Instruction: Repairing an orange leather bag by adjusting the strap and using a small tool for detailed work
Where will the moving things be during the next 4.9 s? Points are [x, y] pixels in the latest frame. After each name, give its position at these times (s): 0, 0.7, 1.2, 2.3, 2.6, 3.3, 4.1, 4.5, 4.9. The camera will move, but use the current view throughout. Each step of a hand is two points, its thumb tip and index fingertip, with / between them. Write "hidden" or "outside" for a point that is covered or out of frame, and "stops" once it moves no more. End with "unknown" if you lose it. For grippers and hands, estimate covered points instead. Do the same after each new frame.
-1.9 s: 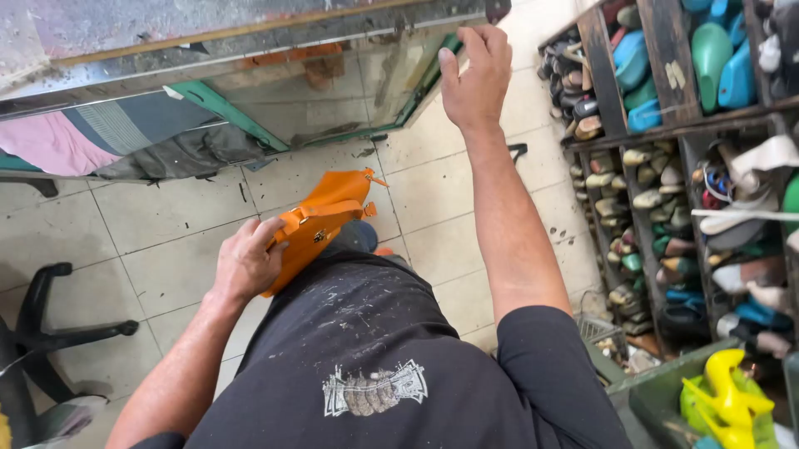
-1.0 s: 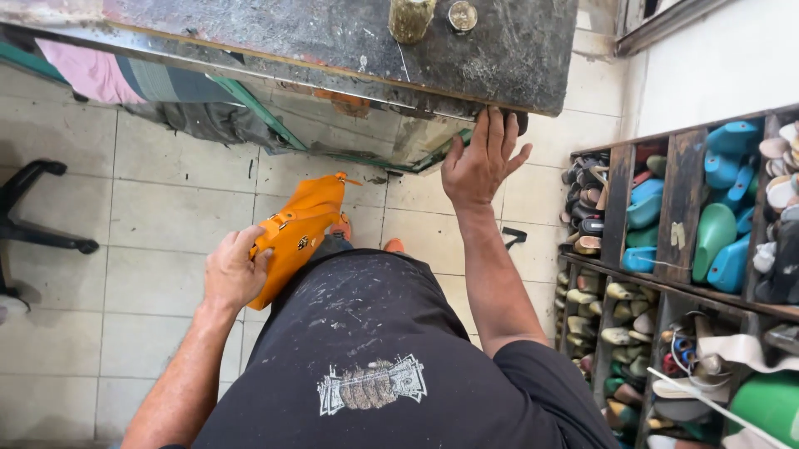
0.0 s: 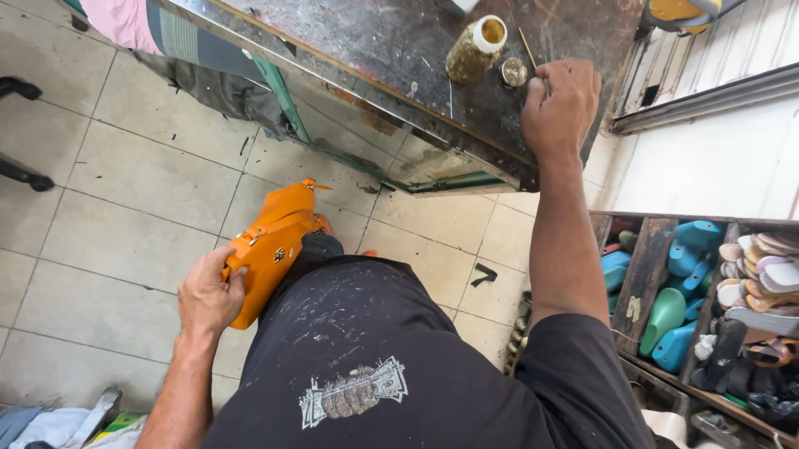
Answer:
orange leather bag: [272, 247] [258, 233] [271, 236] [277, 237] [276, 232] [279, 242] [288, 250] [307, 233] [310, 236]
thin wooden stick: [528, 50] hidden hidden [537, 68] stops
round jar lid: [513, 72] [500, 36] [496, 40] [482, 41] [484, 39] [487, 42] [481, 39] [490, 43] [494, 48]
left hand: [237, 271]/[231, 251] [231, 256]/[220, 236] [243, 256]/[234, 234] [254, 241]/[255, 219] [252, 240]/[256, 217] [258, 250]/[257, 227] [278, 265]/[268, 237] [285, 254]/[275, 234] [282, 259]/[270, 241]
right hand: [542, 80]/[538, 83] [489, 51]/[494, 36] [482, 52]/[495, 41] [483, 44]/[486, 47] [472, 46]/[484, 50] [462, 37]/[491, 36] [475, 32]/[486, 43] [487, 45]/[491, 41] [552, 71]/[576, 48]

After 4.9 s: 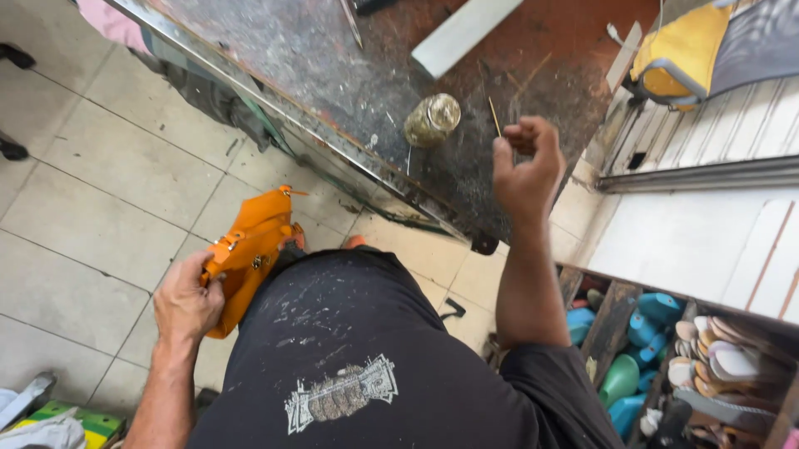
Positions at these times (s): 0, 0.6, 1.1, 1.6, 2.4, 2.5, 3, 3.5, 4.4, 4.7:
orange leather bag: [253, 256] [255, 275] [205, 303] outside outside outside outside outside outside outside
thin wooden stick: [496, 120] [495, 117] [341, 192] [140, 291] outside outside outside [47, 84] hidden hidden
left hand: [220, 276]/[209, 256] [219, 303]/[215, 279] [168, 332]/[157, 307] outside outside outside outside outside unknown
right hand: [500, 139]/[521, 122] [508, 136]/[501, 113] [552, 155]/[538, 156] [100, 302]/[95, 295] outside outside outside [12, 78]/[26, 81] outside outside

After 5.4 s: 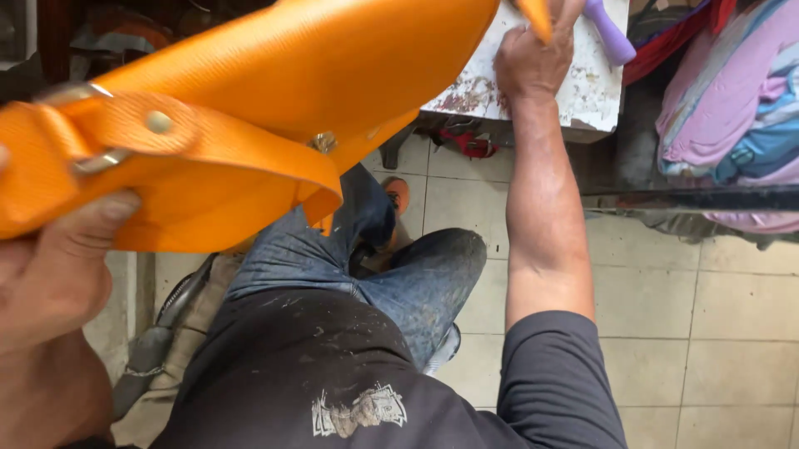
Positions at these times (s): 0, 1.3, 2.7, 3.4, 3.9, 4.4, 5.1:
orange leather bag: [262, 118] [278, 214] [291, 199] [268, 196] [274, 196] [307, 213] [292, 216]
thin wooden stick: hidden [458, 23] hidden hidden hidden [334, 263] [312, 279]
small dark tool drawer: hidden [533, 169] [490, 171] [469, 172] stops
left hand: [114, 191]/[56, 126] [194, 234]/[198, 216] [218, 215]/[208, 196] [209, 213]/[197, 192] [216, 209]/[208, 192] [270, 221]/[284, 212] [258, 239]/[247, 215]
right hand: [527, 18]/outside [563, 73]/[559, 58] [515, 147]/[522, 140] unknown

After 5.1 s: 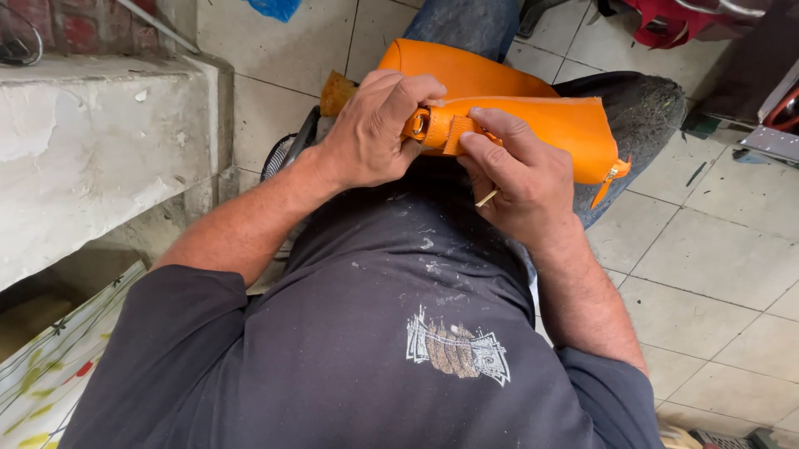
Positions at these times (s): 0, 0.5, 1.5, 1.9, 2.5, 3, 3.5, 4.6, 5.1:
orange leather bag: [499, 112] [495, 106] [501, 106] [499, 112] [502, 111] [499, 109] [496, 106] [474, 126] [478, 126]
thin wooden stick: [487, 198] [482, 201] [479, 209] [473, 212] [469, 220] [464, 225] [482, 186] [524, 111] [514, 121]
left hand: [433, 129]/[437, 94] [431, 135]/[438, 103] [429, 139]/[439, 108] [425, 149]/[452, 122] [448, 168]/[437, 118] [450, 179]/[447, 129] [452, 134]/[436, 112] [456, 118]/[460, 48] [458, 127]/[467, 55]
right hand: [464, 150]/[465, 139] [463, 152]/[463, 142] [464, 157]/[462, 150] [468, 158]/[459, 155] [470, 169]/[456, 155] [461, 172]/[453, 160] [463, 149]/[462, 135] [481, 101]/[480, 89] [484, 106]/[479, 96]

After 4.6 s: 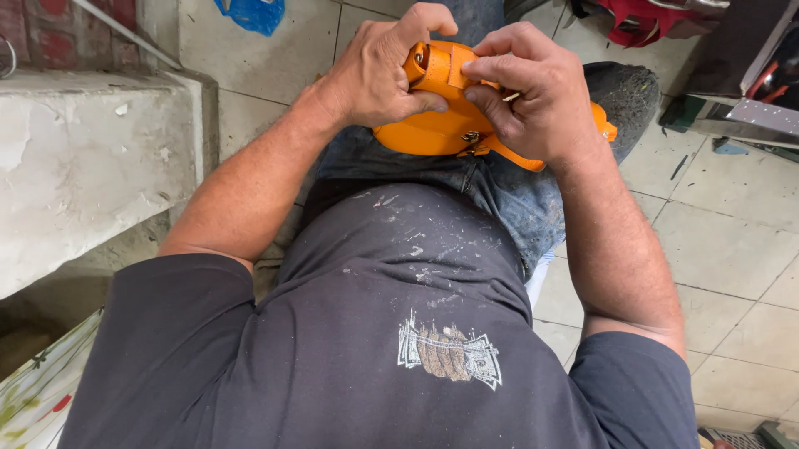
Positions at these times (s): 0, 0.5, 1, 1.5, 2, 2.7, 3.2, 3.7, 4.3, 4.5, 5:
orange leather bag: [462, 112] [466, 111] [489, 91] [482, 81] [453, 69] [447, 70] [456, 71] [449, 88] [424, 122] stops
thin wooden stick: [511, 97] [502, 109] [495, 147] [647, 104] [518, 79] [506, 89] [500, 117] [499, 120] [493, 120] [493, 121] [494, 131]
left hand: [444, 107]/[443, 33] [446, 115]/[451, 39] [456, 113]/[450, 75] [456, 123]/[453, 86] [453, 123]/[449, 88] [454, 121]/[446, 90] [449, 118]/[442, 85] [449, 107]/[442, 77] [446, 70]/[440, 73] stops
right hand: [468, 84]/[466, 72] [471, 90]/[466, 80] [462, 108]/[461, 102] [654, 83]/[570, 100] [477, 87]/[481, 84] [460, 82]/[462, 93] [451, 97]/[458, 115] [456, 99]/[458, 115] [449, 101]/[453, 110] [445, 104]/[451, 114] [444, 107]/[452, 118]

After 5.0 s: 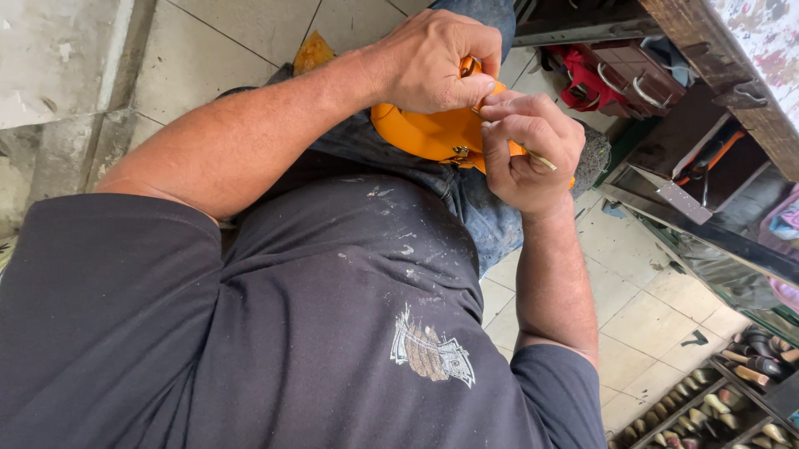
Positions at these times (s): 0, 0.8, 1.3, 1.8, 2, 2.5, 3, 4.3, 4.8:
orange leather bag: [453, 122] [453, 123] [486, 104] [493, 101] [493, 98] [491, 97] [485, 90] stops
thin wooden stick: [534, 155] [530, 162] [567, 125] [528, 175] [524, 178] [518, 176] stops
left hand: [485, 83]/[480, 78] [483, 85]/[480, 78] [478, 114]/[480, 105] [447, 156]/[460, 128] [445, 158]/[460, 127] [448, 158]/[461, 125] [456, 148]/[468, 111] [451, 146]/[474, 109] [456, 144]/[475, 109]
right hand: [494, 118]/[497, 130] [492, 119]/[493, 138] [523, 109]/[549, 119] [488, 157]/[504, 168] [483, 158]/[498, 169] [474, 155]/[489, 166] [472, 149]/[487, 158] stops

